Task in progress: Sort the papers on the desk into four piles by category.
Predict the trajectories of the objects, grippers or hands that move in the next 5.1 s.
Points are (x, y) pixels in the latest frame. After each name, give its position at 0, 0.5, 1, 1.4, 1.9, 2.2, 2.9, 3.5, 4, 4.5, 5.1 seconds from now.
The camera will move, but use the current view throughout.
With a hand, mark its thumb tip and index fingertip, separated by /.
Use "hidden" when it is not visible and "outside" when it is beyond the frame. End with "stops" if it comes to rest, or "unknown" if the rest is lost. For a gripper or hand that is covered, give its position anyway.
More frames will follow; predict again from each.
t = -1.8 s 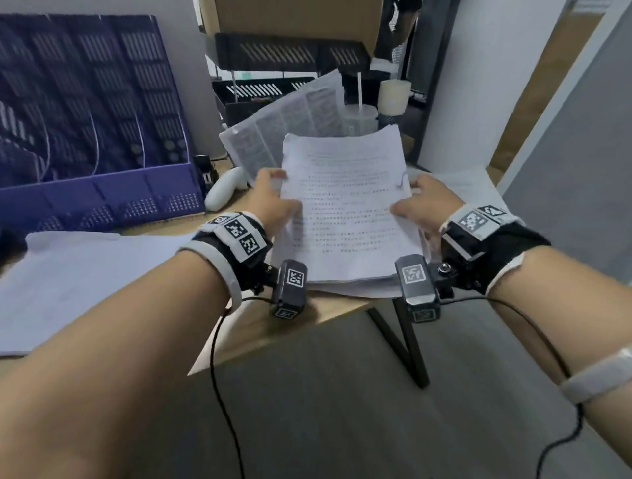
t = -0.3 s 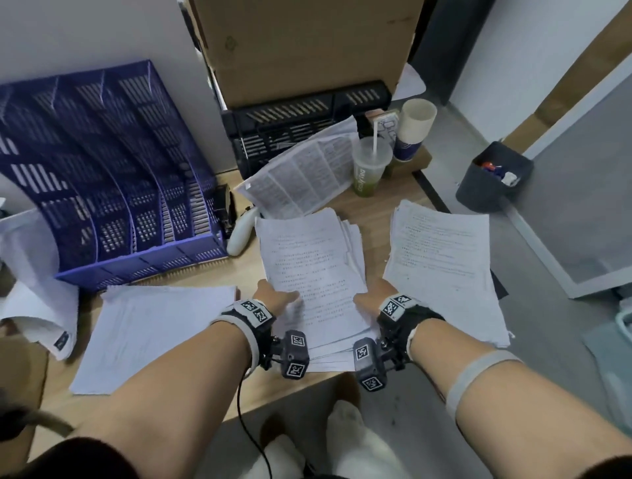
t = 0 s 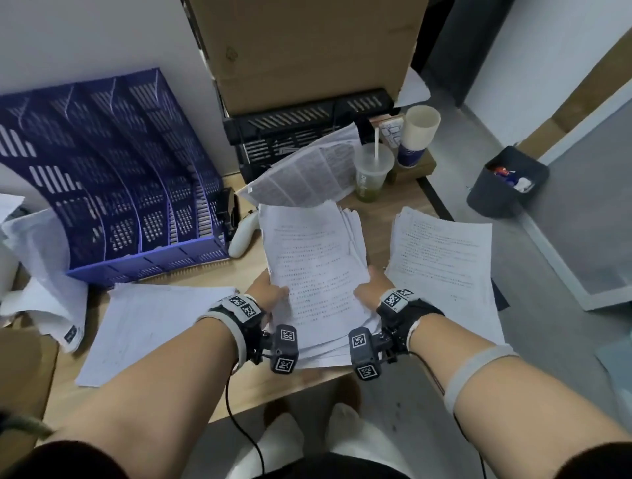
stack of printed text pages: (314, 277) (420, 274) (420, 277) (407, 276) (429, 177) (396, 226) (368, 284) (360, 280) stops
densely printed sheets with four text blocks: (306, 173) (306, 173) (306, 173) (306, 173) (306, 173) (306, 173) (312, 174) (314, 181) (320, 186) (301, 160) (359, 232)
left hand: (287, 294)/(289, 276) (396, 287)/(393, 269) (406, 278)/(397, 276) (386, 274)/(387, 259) (382, 208)/(377, 179) (376, 223)/(365, 209) (282, 190)/(269, 164) (290, 186)/(280, 166) (295, 186)/(291, 176) (254, 155)/(255, 150) (301, 218)/(302, 200)
right hand: (362, 291)/(364, 276) (467, 294)/(466, 286) (455, 304)/(475, 300) (430, 288)/(464, 291) (442, 216)/(451, 215) (419, 250)/(429, 241) (418, 267)/(432, 256) (382, 247)/(379, 238) (376, 268)/(372, 260) (343, 249)/(337, 240) (377, 264)/(376, 244)

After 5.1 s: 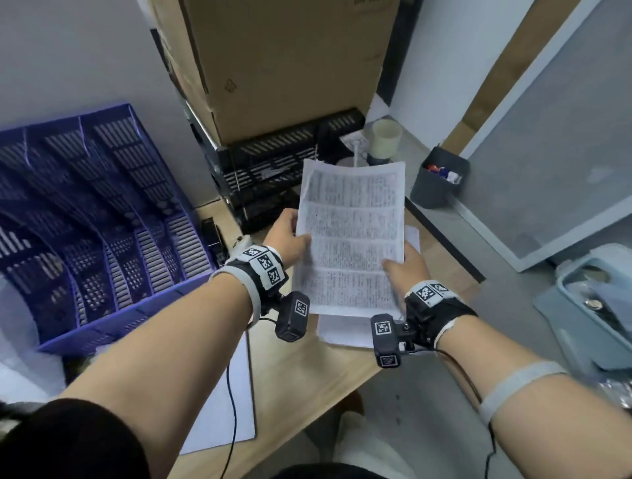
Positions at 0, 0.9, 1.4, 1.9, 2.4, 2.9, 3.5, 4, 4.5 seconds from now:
densely printed sheets with four text blocks: (351, 237) (379, 250) stops
mostly blank sheets with a few text lines: (222, 405) (168, 395) (188, 363) (181, 385) (237, 432) (274, 401) (311, 415) stops
printed sheets with a black stripe: hidden outside outside (55, 364) (190, 376) (243, 311) (275, 303) (262, 331) (232, 291)
left hand: (308, 232)/(304, 215) (114, 449)/(86, 443) (62, 366)/(35, 385) (110, 423)/(105, 365) (193, 427)/(217, 390) (159, 350)/(167, 362) (224, 324)/(215, 334) (215, 322)/(213, 317) (193, 288)/(184, 273)
right hand: (386, 263)/(380, 244) (214, 357)/(234, 324) (248, 310)/(242, 306) (237, 326)/(235, 329) (245, 331)/(256, 338) (312, 304)/(313, 299) (328, 317)/(327, 310) (290, 293)/(267, 280) (262, 307)/(252, 278)

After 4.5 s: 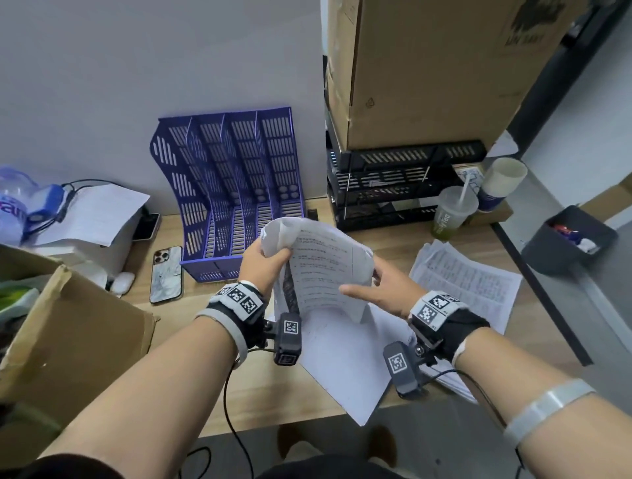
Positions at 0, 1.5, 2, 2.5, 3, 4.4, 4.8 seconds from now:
mostly blank sheets with a few text lines: (351, 356) (330, 333) (314, 316) (441, 302) (462, 309) (351, 252) (330, 295)
printed sheets with a black stripe: (321, 265) (297, 310) stops
left hand: (293, 252)/(289, 240) (292, 331)/(279, 344) (283, 315)/(287, 307) (409, 292)/(410, 287) (422, 300)/(398, 278) (332, 261)/(324, 260) (311, 289)/(302, 291)
right hand: (341, 284)/(340, 259) (366, 329)/(369, 300) (343, 323)/(359, 301) (479, 325)/(476, 313) (492, 327)/(509, 327) (380, 272)/(387, 264) (361, 288)/(362, 281)

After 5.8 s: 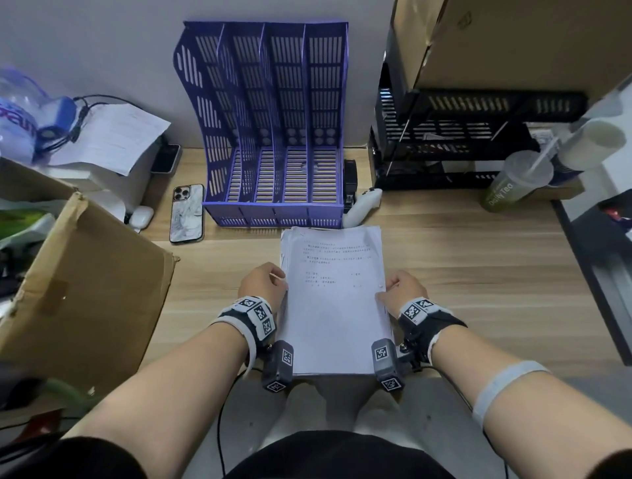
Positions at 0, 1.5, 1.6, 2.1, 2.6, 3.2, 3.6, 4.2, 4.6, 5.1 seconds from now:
densely printed sheets with four text blocks: hidden hidden hidden hidden hidden (321, 272) (321, 272) (321, 272) (332, 298) (335, 296)
mostly blank sheets with a few text lines: (334, 299) (523, 296) (532, 296) (553, 293) stops
printed sheets with a black stripe: (323, 269) (323, 269) (323, 269) (323, 269) (338, 302) (398, 295) (441, 300) (454, 298) (459, 290) (459, 290)
left hand: (278, 283)/(286, 280) (496, 296)/(496, 292) (495, 290)/(500, 289) (381, 256)/(390, 252) (285, 283)/(290, 271) (353, 291)/(340, 275) (418, 303)/(413, 276) (434, 294)/(430, 277) (293, 290)/(289, 276) (287, 289)/(289, 277)
right hand: (385, 295)/(387, 290) (551, 328)/(554, 306) (558, 328)/(562, 307) (439, 298)/(433, 292) (384, 309)/(390, 307) (449, 298)/(446, 281) (491, 329)/(491, 301) (496, 309)/(495, 291) (370, 312)/(384, 312) (386, 304)/(388, 306)

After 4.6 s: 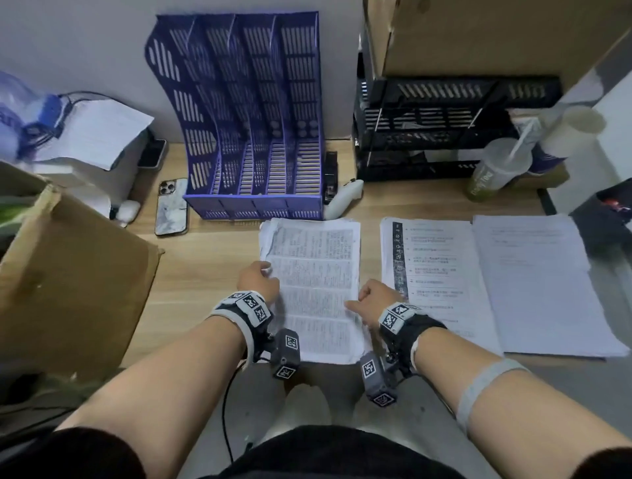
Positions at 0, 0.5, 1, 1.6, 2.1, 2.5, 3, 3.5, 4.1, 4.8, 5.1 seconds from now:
stack of printed text pages: hidden hidden hidden hidden (300, 276) (302, 290) (330, 291) (418, 288) (606, 280) (521, 287) (521, 287)
densely printed sheets with four text blocks: (312, 288) (317, 287) (334, 285) (253, 275) (214, 288) (201, 282) stops
sheets printed with a table: hidden hidden hidden hidden hidden hidden (289, 260) (289, 260) (289, 260) (289, 260) (313, 289)
left hand: (272, 280)/(270, 267) (265, 279)/(269, 268) (275, 279)/(275, 268) (201, 279)/(203, 274) (201, 288)/(207, 275) (262, 286)/(268, 283) (277, 284)/(271, 271) (386, 270)/(387, 267) (511, 280)/(505, 271) (289, 276)/(285, 265) (252, 288)/(255, 270)
right hand: (346, 301)/(361, 301) (364, 294)/(364, 295) (375, 289)/(373, 297) (276, 289)/(271, 285) (255, 292)/(245, 287) (350, 300)/(360, 289) (390, 296)/(385, 287) (455, 309)/(459, 302) outside/(609, 299) (380, 298)/(375, 294) (353, 305)/(361, 302)

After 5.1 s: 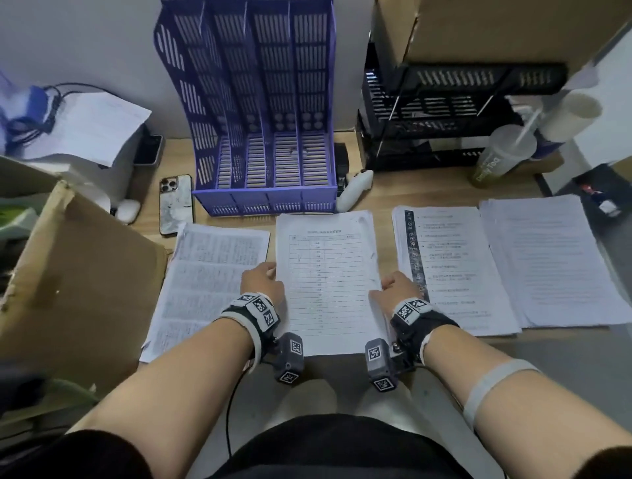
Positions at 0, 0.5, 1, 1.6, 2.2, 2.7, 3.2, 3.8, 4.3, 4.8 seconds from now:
sheets printed with a table: (329, 281) (327, 284) (345, 289) (364, 285) (358, 284) (365, 286) (317, 452) stops
thick stack of faintly printed papers: hidden hidden (291, 242) (291, 242) (302, 273) (289, 274) (225, 267) (293, 236) (298, 138) (304, 227)
left hand: (272, 283)/(272, 265) (285, 283)/(286, 278) (305, 285)/(302, 283) (325, 283)/(326, 277) (295, 279)/(285, 283) (263, 270)/(260, 256) (190, 273)/(180, 258) (285, 203)/(262, 112) (249, 124)/(241, 126) (261, 215)/(273, 222)
right hand: (377, 293)/(383, 289) (385, 292)/(383, 292) (390, 292)/(390, 289) (402, 289)/(416, 279) (395, 288)/(400, 279) (406, 280)/(402, 271) (356, 256)/(376, 246) (335, 199)/(324, 180) (367, 132)/(407, 121) (359, 226)/(354, 235)

